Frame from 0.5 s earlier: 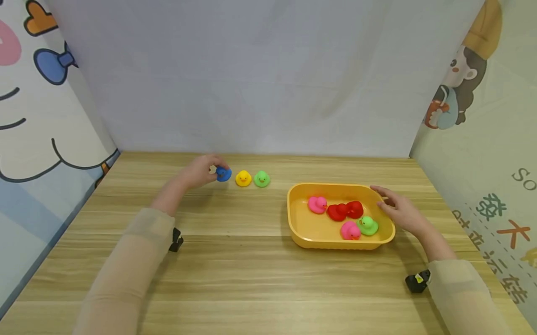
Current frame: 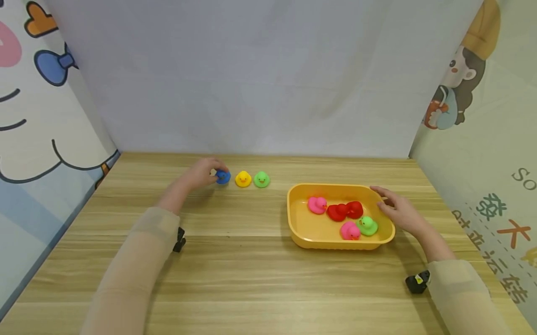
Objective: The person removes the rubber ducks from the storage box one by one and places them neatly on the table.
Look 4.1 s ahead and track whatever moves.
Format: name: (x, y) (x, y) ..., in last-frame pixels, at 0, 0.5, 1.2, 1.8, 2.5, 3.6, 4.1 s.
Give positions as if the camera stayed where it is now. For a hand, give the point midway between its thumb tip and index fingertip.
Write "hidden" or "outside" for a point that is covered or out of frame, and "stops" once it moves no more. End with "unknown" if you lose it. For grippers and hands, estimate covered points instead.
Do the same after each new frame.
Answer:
left hand: (223, 174) (224, 175) (223, 174) (224, 173) (229, 172) (248, 172) (263, 176)

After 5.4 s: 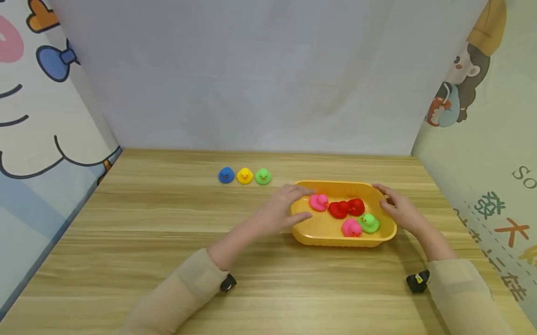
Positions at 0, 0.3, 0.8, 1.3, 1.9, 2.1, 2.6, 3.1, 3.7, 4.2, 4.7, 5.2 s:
pink rubber duck: (319, 202) (319, 202) (319, 202) (319, 202) (319, 202) (319, 202) (319, 204) (319, 207) (318, 209) (317, 205) (313, 199) (308, 190)
left hand: (308, 202) (312, 201) (315, 198) (317, 198) (319, 199) (319, 200) (319, 205) (318, 208) (316, 209) (316, 206) (313, 201) (310, 193)

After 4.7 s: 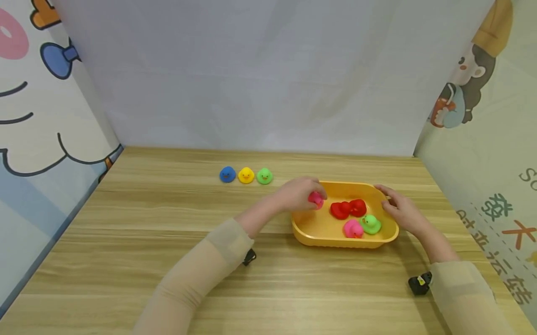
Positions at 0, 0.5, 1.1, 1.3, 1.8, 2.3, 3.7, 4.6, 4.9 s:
pink rubber duck: (315, 199) (310, 191) (303, 184) (301, 182) (294, 175) (282, 169) (229, 151) (203, 151) (200, 152)
left hand: (315, 201) (312, 193) (306, 186) (303, 185) (295, 179) (281, 174) (229, 157) (205, 155) (202, 157)

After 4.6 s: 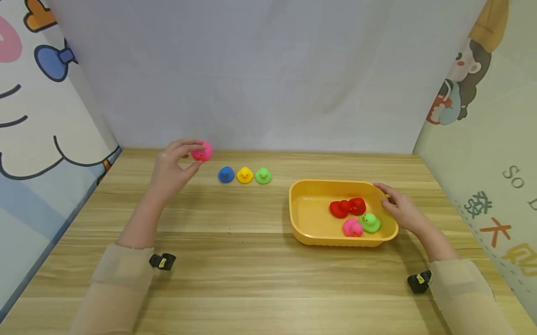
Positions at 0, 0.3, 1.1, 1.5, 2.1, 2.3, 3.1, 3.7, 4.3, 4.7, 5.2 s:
pink rubber duck: (201, 152) (198, 153) (197, 161) (198, 166) (206, 170) stops
left hand: (203, 156) (200, 158) (200, 161) (200, 165) (207, 169) (208, 171) (209, 172) (208, 169) (209, 166) (214, 165) (226, 163)

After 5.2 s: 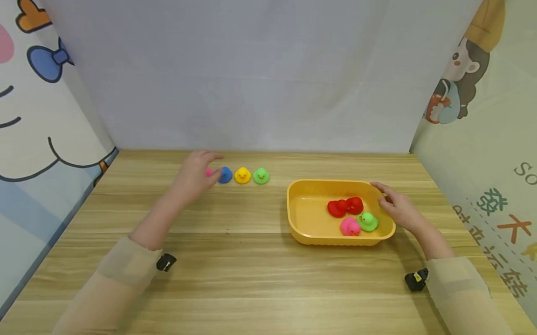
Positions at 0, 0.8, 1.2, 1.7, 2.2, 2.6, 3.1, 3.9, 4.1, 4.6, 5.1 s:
left hand: (223, 164) (242, 167) (257, 169) (278, 173) (300, 190) (313, 198) (328, 207) (344, 218) (346, 219) (348, 225) (345, 226)

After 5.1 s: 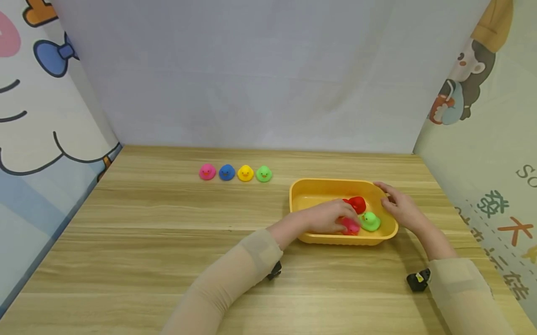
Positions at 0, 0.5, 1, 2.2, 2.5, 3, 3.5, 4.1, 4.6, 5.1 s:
pink rubber duck: (349, 226) (344, 223) (342, 222) (335, 219) (333, 214) (325, 210) (313, 202) (297, 192) (282, 185) (270, 183)
left hand: (346, 225) (340, 223) (338, 223) (333, 218) (331, 214) (326, 210) (314, 202) (299, 193) (284, 186) (271, 184)

